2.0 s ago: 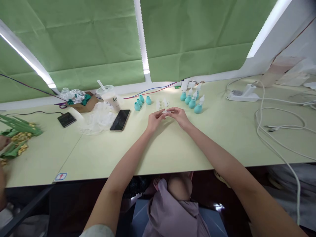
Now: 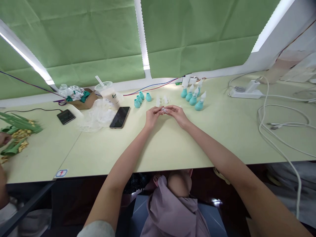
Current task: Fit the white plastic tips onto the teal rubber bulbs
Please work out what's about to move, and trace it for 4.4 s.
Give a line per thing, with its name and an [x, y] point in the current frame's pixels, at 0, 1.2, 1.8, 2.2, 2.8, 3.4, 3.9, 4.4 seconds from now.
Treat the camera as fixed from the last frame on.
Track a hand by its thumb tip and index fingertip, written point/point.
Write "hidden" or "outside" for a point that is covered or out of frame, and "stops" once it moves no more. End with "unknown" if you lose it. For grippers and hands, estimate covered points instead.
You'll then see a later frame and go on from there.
left hand: [164, 110]/[165, 107] [167, 111]/[167, 105] [163, 109]/[161, 106] [165, 113]/[165, 111] [165, 116]/[167, 116] [165, 116]/[167, 116] [165, 114]/[167, 116] [165, 112]/[165, 108]
right hand: [166, 110]/[165, 108] [167, 110]/[166, 108] [178, 105]/[176, 100] [168, 111]/[169, 107] [167, 116]/[168, 113] [167, 116]/[168, 115] [166, 114]/[169, 114] [166, 113]/[165, 110]

